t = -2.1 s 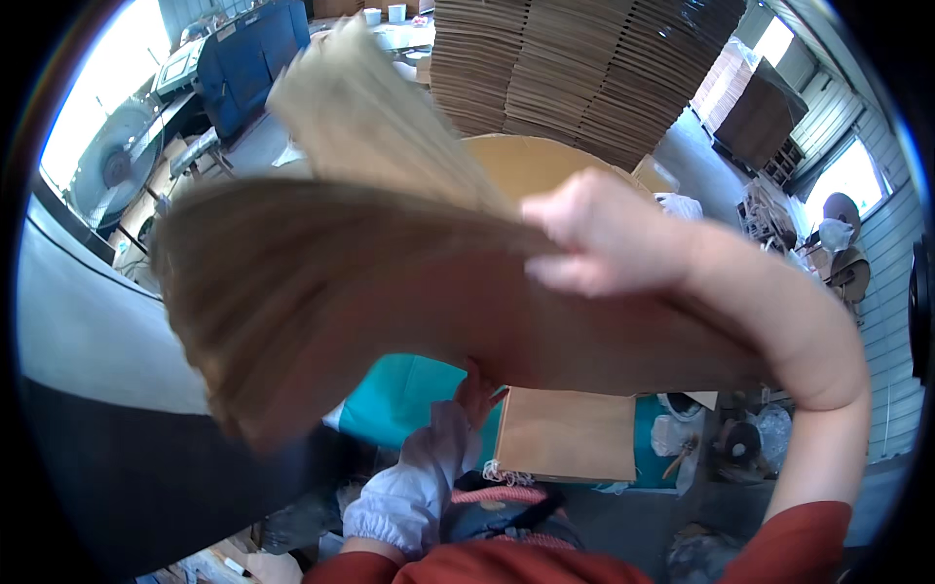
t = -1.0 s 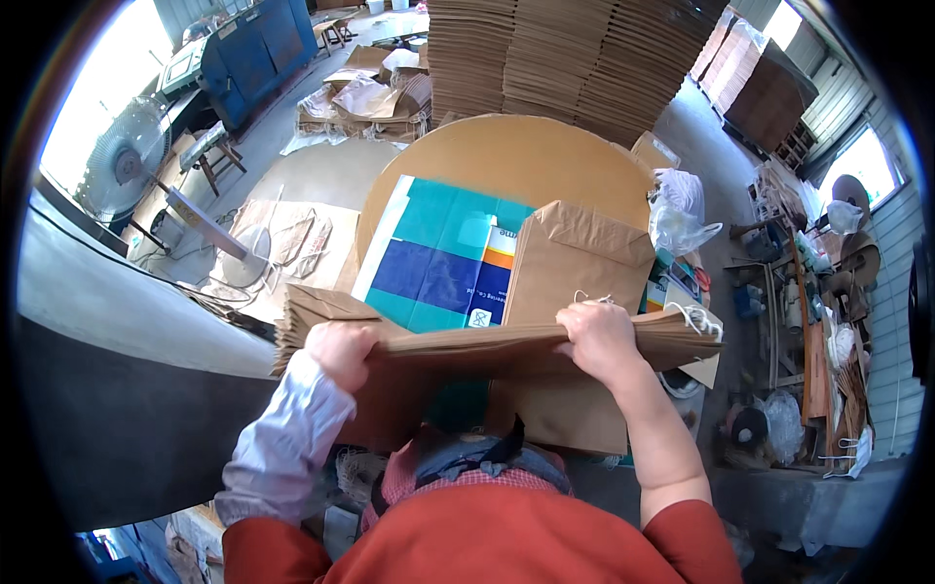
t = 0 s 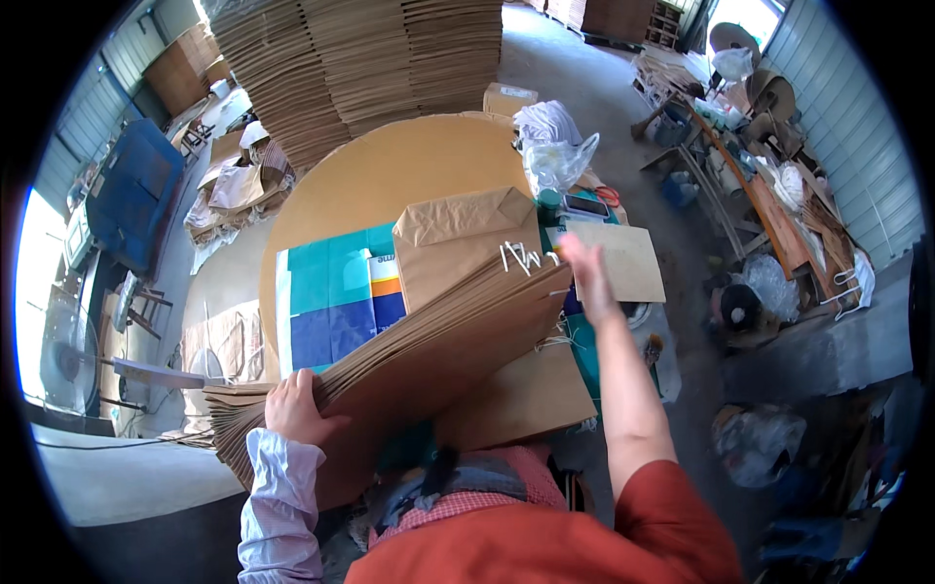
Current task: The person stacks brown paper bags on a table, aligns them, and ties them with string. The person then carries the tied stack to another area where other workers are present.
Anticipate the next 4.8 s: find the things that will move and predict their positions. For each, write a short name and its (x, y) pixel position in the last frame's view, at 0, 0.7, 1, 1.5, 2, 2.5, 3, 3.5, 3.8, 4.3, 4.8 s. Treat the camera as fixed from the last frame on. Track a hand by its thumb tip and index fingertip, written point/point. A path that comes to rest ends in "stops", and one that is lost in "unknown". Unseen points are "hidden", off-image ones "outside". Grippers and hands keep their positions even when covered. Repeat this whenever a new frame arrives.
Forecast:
bundle of brown paper bags: (416, 365) (398, 355) (397, 351) (396, 353) (397, 345) (381, 368) (398, 349) (402, 348) (403, 350) (405, 361) (406, 358)
left hand: (342, 420)/(313, 385) (361, 408)/(320, 379) (363, 406)/(321, 381) (365, 406)/(326, 388) (361, 404)/(329, 394) (362, 396)/(332, 393) (359, 403)/(328, 396) (360, 400)/(326, 395) (360, 400)/(327, 395) (362, 402)/(327, 404) (362, 401)/(327, 404)
right hand: (600, 246)/(569, 235) (500, 264)/(479, 270) (501, 244)/(470, 257) (497, 295)/(516, 251) (479, 279)/(485, 239) (399, 339)/(389, 307) (502, 251)/(485, 243) (504, 254)/(491, 250) (507, 258)/(490, 261) (481, 265)/(466, 265) (481, 278)/(472, 268)

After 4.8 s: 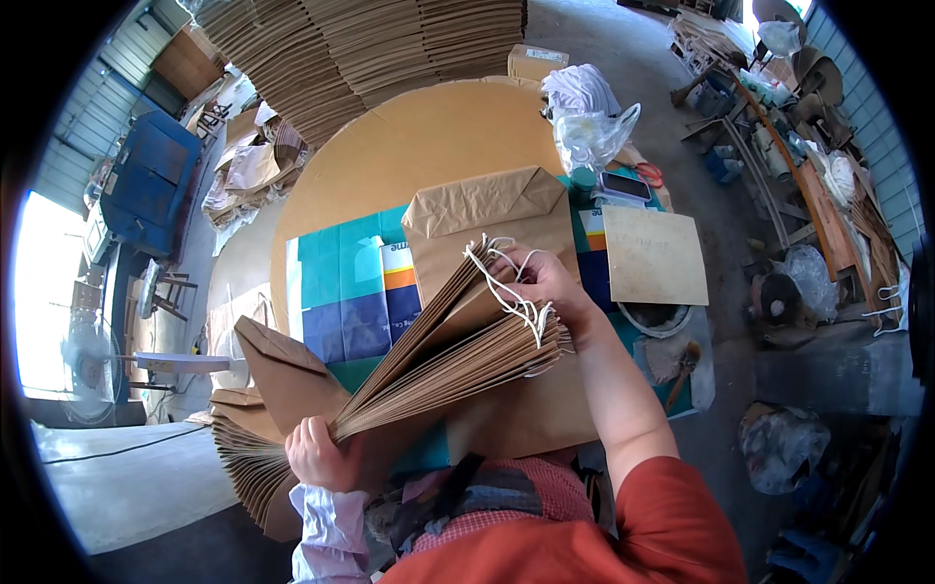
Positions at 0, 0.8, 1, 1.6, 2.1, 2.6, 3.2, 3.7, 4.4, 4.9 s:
bundle of brown paper bags: (409, 387) (406, 390) (407, 389) (407, 390) (410, 388) (370, 420) (343, 455) (397, 426) (358, 438) (366, 454)
left hand: (364, 427)/(327, 430) (365, 433)/(330, 431) (362, 433)/(328, 432) (362, 434)/(327, 428) (365, 432)/(334, 438) (363, 435)/(350, 435) (293, 482)/(279, 477) (347, 461)/(318, 442) (385, 535)/(309, 528) (289, 512)/(292, 466)
right hand: (499, 295)/(490, 278) (478, 291)/(474, 259) (479, 277)/(476, 252) (492, 267)/(486, 256) (525, 248)/(527, 209) (387, 401)/(392, 401) (425, 407)/(416, 400) (504, 369)/(496, 343) (372, 440)/(361, 431) (376, 456)/(362, 439)

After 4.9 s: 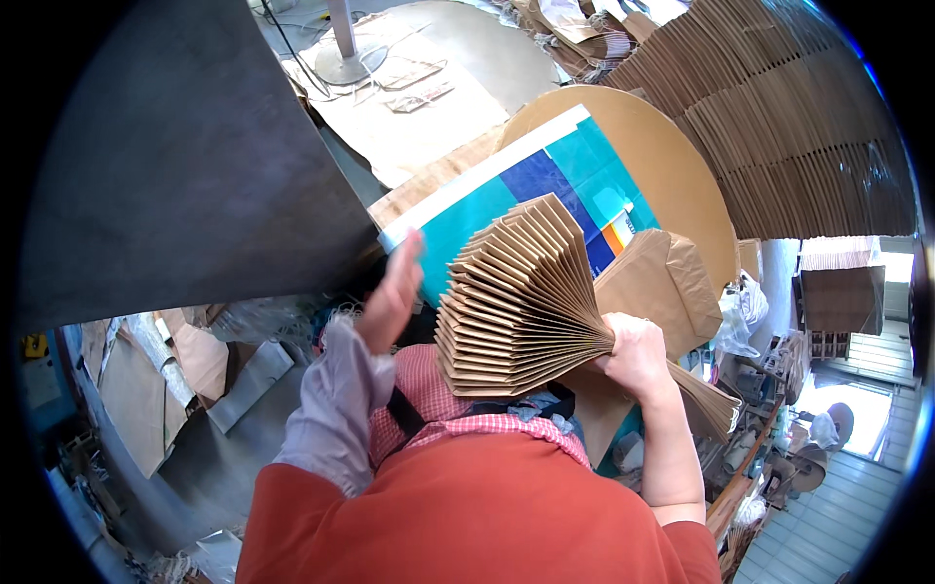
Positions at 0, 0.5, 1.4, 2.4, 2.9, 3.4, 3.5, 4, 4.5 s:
bundle of brown paper bags: (577, 336) (580, 319) stops
left hand: (410, 273)/(424, 225) (445, 199)/(494, 195) (513, 167)/(516, 161) (456, 395)/(459, 394) (466, 389)/(473, 369) (474, 394)/(479, 376) (475, 395)/(478, 374) (475, 374)/(481, 350) (482, 346)/(480, 306)
right hand: (589, 349)/(601, 329) (594, 340)/(606, 326) (593, 337)/(604, 322) stops

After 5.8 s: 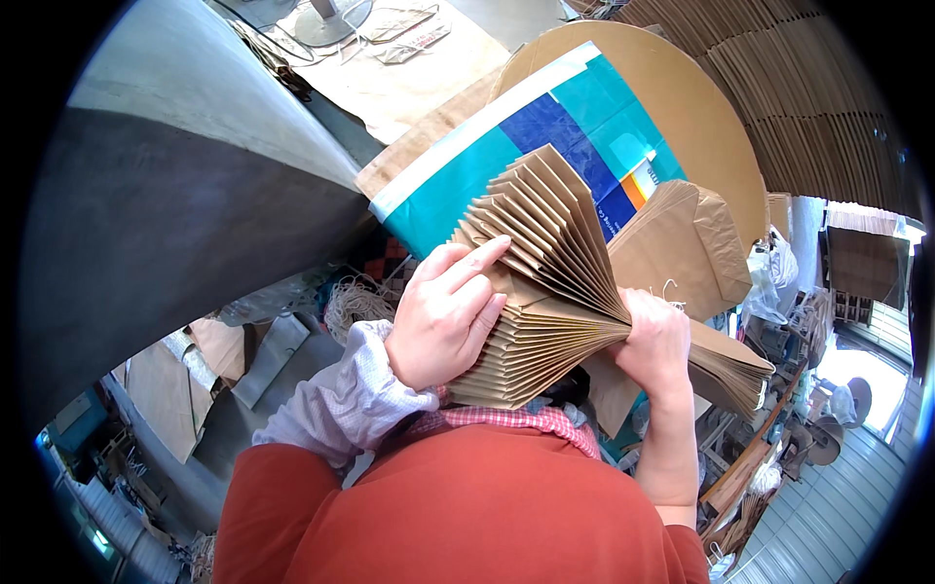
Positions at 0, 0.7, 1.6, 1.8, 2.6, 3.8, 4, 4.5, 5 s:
bundle of brown paper bags: (584, 314) (585, 314) (589, 321) (592, 317) (628, 322) (621, 313) (635, 328) (540, 347) (588, 429)
single brown paper bag: hidden hidden hidden (564, 227) (636, 241) (588, 127) stops
left hand: (498, 296)/(486, 294) (511, 266)/(502, 263) (540, 235)/(524, 233) (540, 223)/(530, 215) (589, 323)/(596, 304) (565, 316)/(550, 301) (571, 324)/(560, 311) (513, 405)/(523, 402) (518, 448)/(554, 438)
right hand: (608, 322)/(618, 300) (613, 323)/(616, 306) (607, 332)/(611, 306) (605, 330)/(612, 308) (703, 260)/(693, 251) (664, 437)/(665, 428) (559, 393)/(553, 392) (476, 345)/(466, 344) (599, 425)/(583, 414)

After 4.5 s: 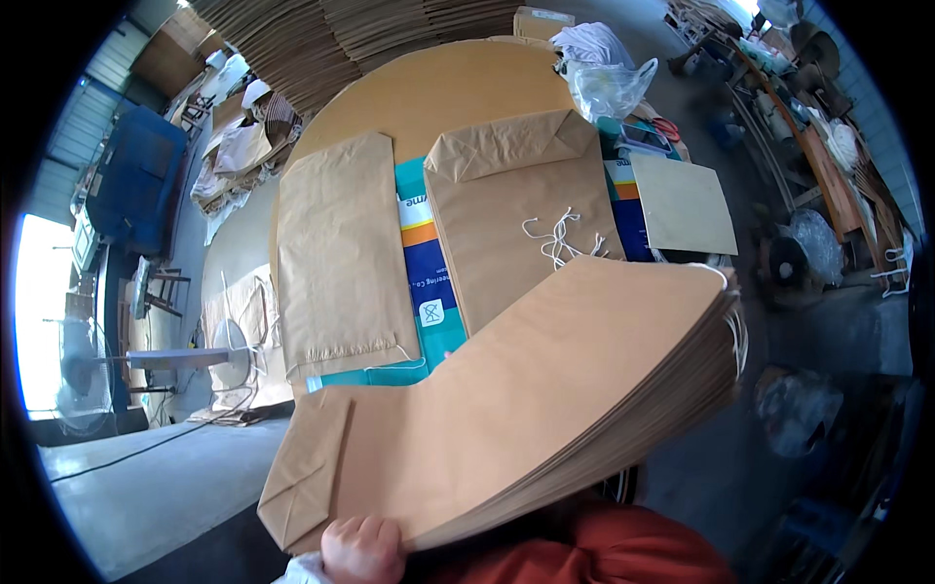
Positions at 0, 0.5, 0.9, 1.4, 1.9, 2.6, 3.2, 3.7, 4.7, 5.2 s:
bundle of brown paper bags: (504, 416) (526, 485) (692, 339) (543, 261) (542, 266) (548, 280) (544, 262) (565, 267) (541, 273) (539, 273)
left hand: (397, 543)/(390, 540) (376, 581)/(380, 566) (523, 435)/(531, 422) (478, 324)/(489, 328) (473, 332)/(474, 331) (472, 359)/(470, 352) (463, 353)/(440, 331) (552, 342)/(527, 313) (474, 364)/(461, 350) (485, 380)/(462, 367)
right hand: (503, 442)/(502, 446) (597, 427)/(585, 426) (777, 257)/(741, 261) (622, 268)/(603, 282) (651, 290)/(632, 302) (666, 325)/(649, 326) (573, 240)/(581, 227) (641, 357)/(633, 336) (625, 340)/(631, 317) (623, 350)/(630, 322)

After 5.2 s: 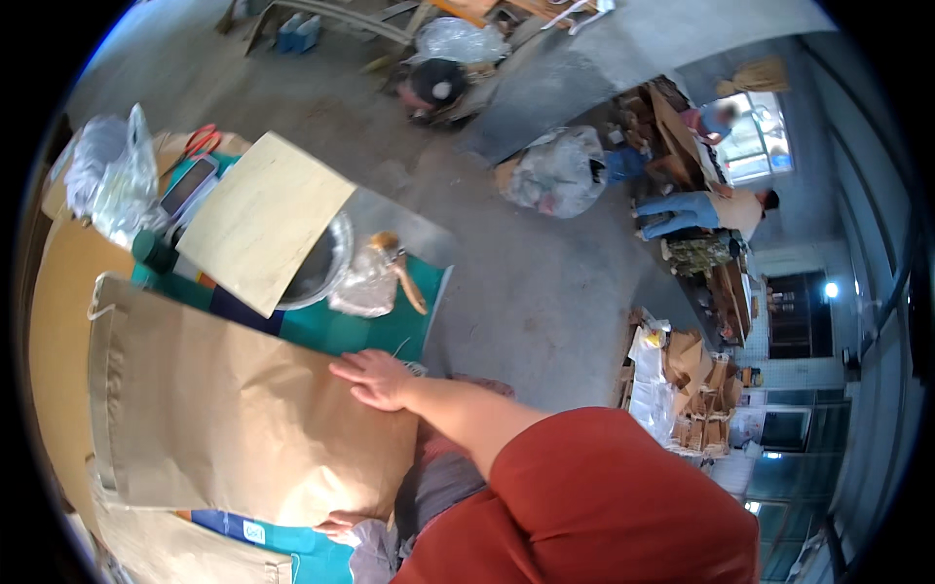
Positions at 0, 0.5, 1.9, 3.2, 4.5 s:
bundle of brown paper bags: (248, 416) (216, 419) (245, 419) (242, 432) outside
left hand: (327, 505)/(308, 515) (343, 517)/(320, 530) (222, 505)/(237, 526) (239, 528)/(248, 534) (445, 573)/(447, 564)
right hand: (359, 388)/(338, 363) (366, 392)/(343, 362) (266, 365)/(267, 337) (260, 376)/(252, 342) outside

